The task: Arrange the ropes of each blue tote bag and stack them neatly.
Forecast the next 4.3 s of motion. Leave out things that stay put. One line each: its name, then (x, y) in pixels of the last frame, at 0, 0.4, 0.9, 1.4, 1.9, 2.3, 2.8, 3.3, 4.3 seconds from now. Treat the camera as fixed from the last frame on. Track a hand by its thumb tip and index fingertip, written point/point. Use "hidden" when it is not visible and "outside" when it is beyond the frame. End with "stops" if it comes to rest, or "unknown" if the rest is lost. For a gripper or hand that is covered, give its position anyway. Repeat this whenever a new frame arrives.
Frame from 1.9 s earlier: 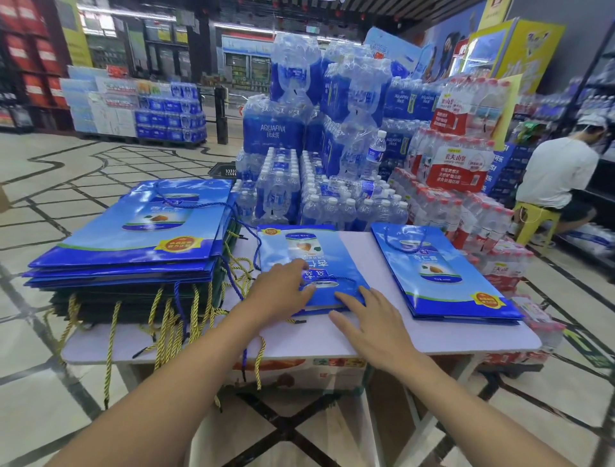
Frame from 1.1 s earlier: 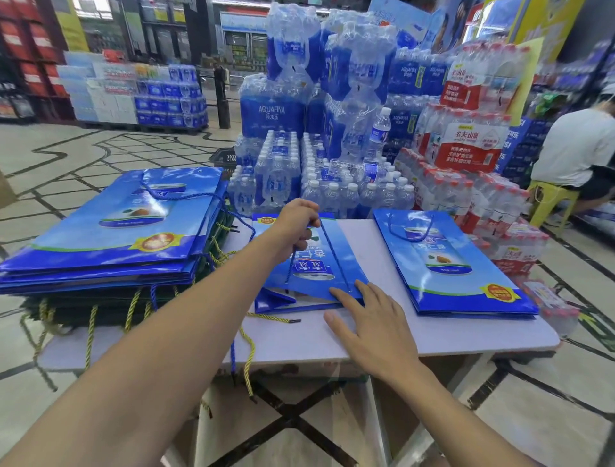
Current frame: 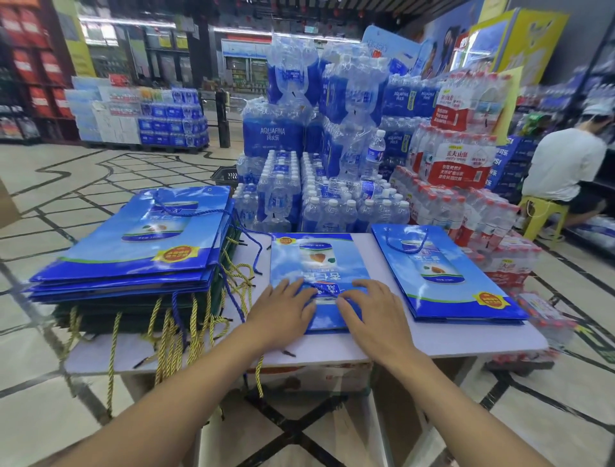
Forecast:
blue tote bag with rope handles: (320, 274) (321, 277) (321, 277) (321, 277) (322, 275) (369, 228) (449, 261) (453, 263) (444, 269)
blue tote bag with rope handles: (152, 229) (152, 229) (152, 229) (152, 229) (152, 229) (152, 229) (152, 229) (152, 229) (172, 228)
left hand: (313, 301)/(313, 285) (312, 280)/(309, 267) (313, 267)/(309, 253) (297, 297)/(284, 276) (284, 287)/(283, 263) (335, 244)/(331, 218) (419, 275)/(416, 263) (400, 260)/(393, 244) (239, 239)/(219, 218)
right hand: (340, 296)/(341, 292) (319, 301)/(329, 280) (320, 302)/(330, 281) (321, 299)/(353, 273) (353, 273)/(368, 262) (405, 224)/(415, 213) (470, 267)/(481, 262) (436, 263)/(440, 255) (335, 294)/(337, 279)

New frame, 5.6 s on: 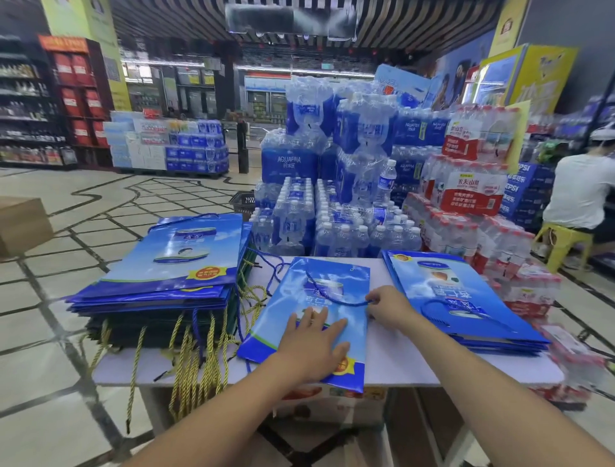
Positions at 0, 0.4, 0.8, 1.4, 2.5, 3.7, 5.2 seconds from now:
blue tote bag with rope handles: (317, 313) (331, 293) (348, 211) (341, 298) (336, 301) (332, 302) (330, 295)
left hand: (345, 341)/(344, 316) (346, 307)/(340, 281) (308, 181)/(285, 150) (277, 293)/(295, 291) (325, 348)/(323, 326) (317, 345)/(317, 321) (308, 334)/(305, 331)
right hand: (371, 309)/(367, 305) (375, 267)/(375, 269) (402, 187)/(393, 187) (416, 289)/(389, 284) (343, 335)/(332, 328) (373, 316)/(377, 322) (315, 325)/(312, 330)

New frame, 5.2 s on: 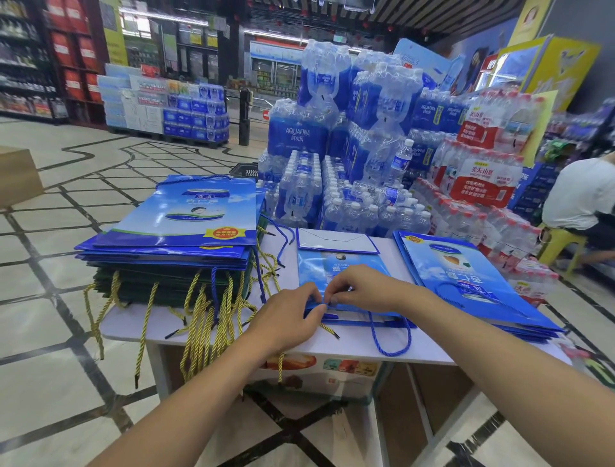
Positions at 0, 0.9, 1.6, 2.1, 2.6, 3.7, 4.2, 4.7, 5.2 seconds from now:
blue tote bag with rope handles: (343, 270) (337, 270) (341, 267) (338, 269) (341, 272) (339, 273) (341, 268) (343, 239) (351, 238)
left hand: (324, 305)/(320, 301) (321, 294)/(325, 297) (315, 297)/(318, 288) (309, 288)/(307, 287) (313, 296)/(311, 293) (334, 316)/(343, 297) (319, 305)/(337, 292) (315, 263)/(301, 228) (344, 270)/(361, 243)
right hand: (331, 297)/(326, 302) (346, 281)/(340, 281) (324, 294)/(322, 306) (320, 296)/(316, 312) (346, 240)/(348, 247) (324, 244)/(339, 262) (342, 284)/(344, 281) (367, 265)/(366, 270) (378, 249)/(370, 267)

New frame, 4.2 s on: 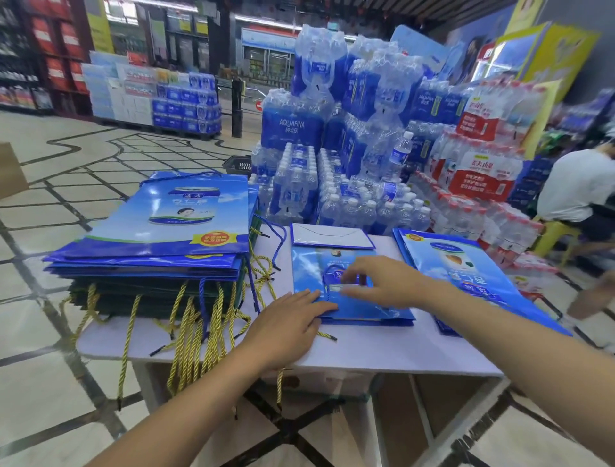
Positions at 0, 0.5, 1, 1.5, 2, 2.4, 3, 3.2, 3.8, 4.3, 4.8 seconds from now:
blue tote bag with rope handles: (341, 272) (344, 241) (352, 241) (341, 271) (353, 272) (350, 272) (346, 271) stops
left hand: (318, 313)/(337, 297) (313, 268)/(298, 230) (344, 276)/(363, 245) (324, 299)/(338, 274) (341, 261)/(341, 263) (321, 262)/(343, 246) (317, 302)/(327, 296) (321, 306)/(326, 296) (322, 312)/(322, 298) (318, 300)/(317, 312) (315, 290)/(314, 307)
right hand: (342, 289)/(345, 285) (369, 270)/(368, 274) (381, 253)/(373, 272) (368, 299)/(364, 288) (369, 300)/(367, 292) (376, 303)/(369, 288) (367, 289)/(372, 295) (345, 333)/(356, 331) (331, 298)/(331, 300) (323, 289)/(327, 299) (339, 285)/(336, 294)

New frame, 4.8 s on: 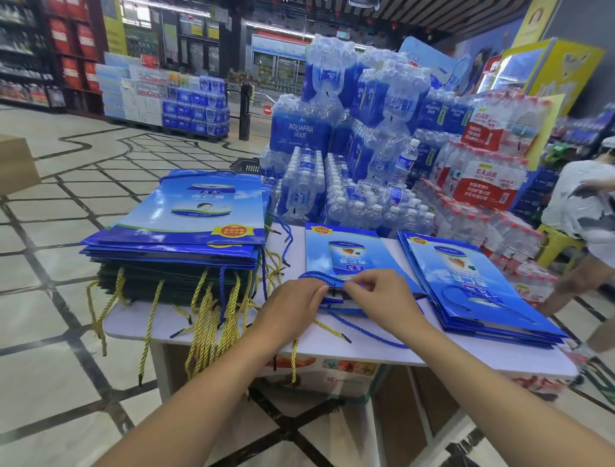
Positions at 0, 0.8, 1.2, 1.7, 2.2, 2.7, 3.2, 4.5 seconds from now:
left hand: (324, 284)/(322, 301) (322, 282)/(322, 292) (323, 284)/(323, 294) (327, 289)/(322, 303) (338, 309)/(353, 288) (341, 313)/(353, 302) (342, 312)/(350, 301) (337, 256)/(336, 244)
right hand: (347, 280)/(345, 289) (332, 299)/(332, 304) (348, 258)/(348, 276) (376, 247)/(376, 247) (355, 273)/(352, 273) (336, 274)/(351, 281) (329, 256)/(343, 272) (340, 290)/(348, 267)

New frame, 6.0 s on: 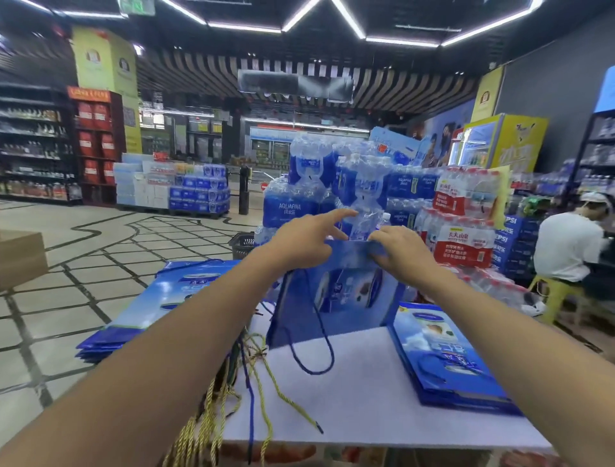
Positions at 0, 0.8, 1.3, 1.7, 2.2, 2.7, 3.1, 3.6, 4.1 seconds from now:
blue tote bag with rope handles: (338, 294) (408, 248) (450, 324) (448, 346) stops
blue tote bag with rope handles: (163, 299) (163, 299) (163, 299) (163, 299) (163, 299) (182, 295) (186, 298) (205, 303) (231, 292)
left hand: (317, 245)/(356, 209) (366, 271)/(354, 254) (412, 333)/(411, 332) (409, 348)/(403, 349) (364, 314)/(368, 289) (253, 308)/(219, 290) (258, 294)/(232, 282) (231, 292)/(224, 278) (188, 305)/(180, 300)
right hand: (375, 258)/(373, 244) (450, 243)/(452, 247) (467, 332)/(480, 317) (468, 352)/(481, 337) (400, 337)/(399, 319) (338, 362)/(342, 351) (337, 362)/(341, 351) (246, 282)/(252, 292) (257, 270)/(267, 276)

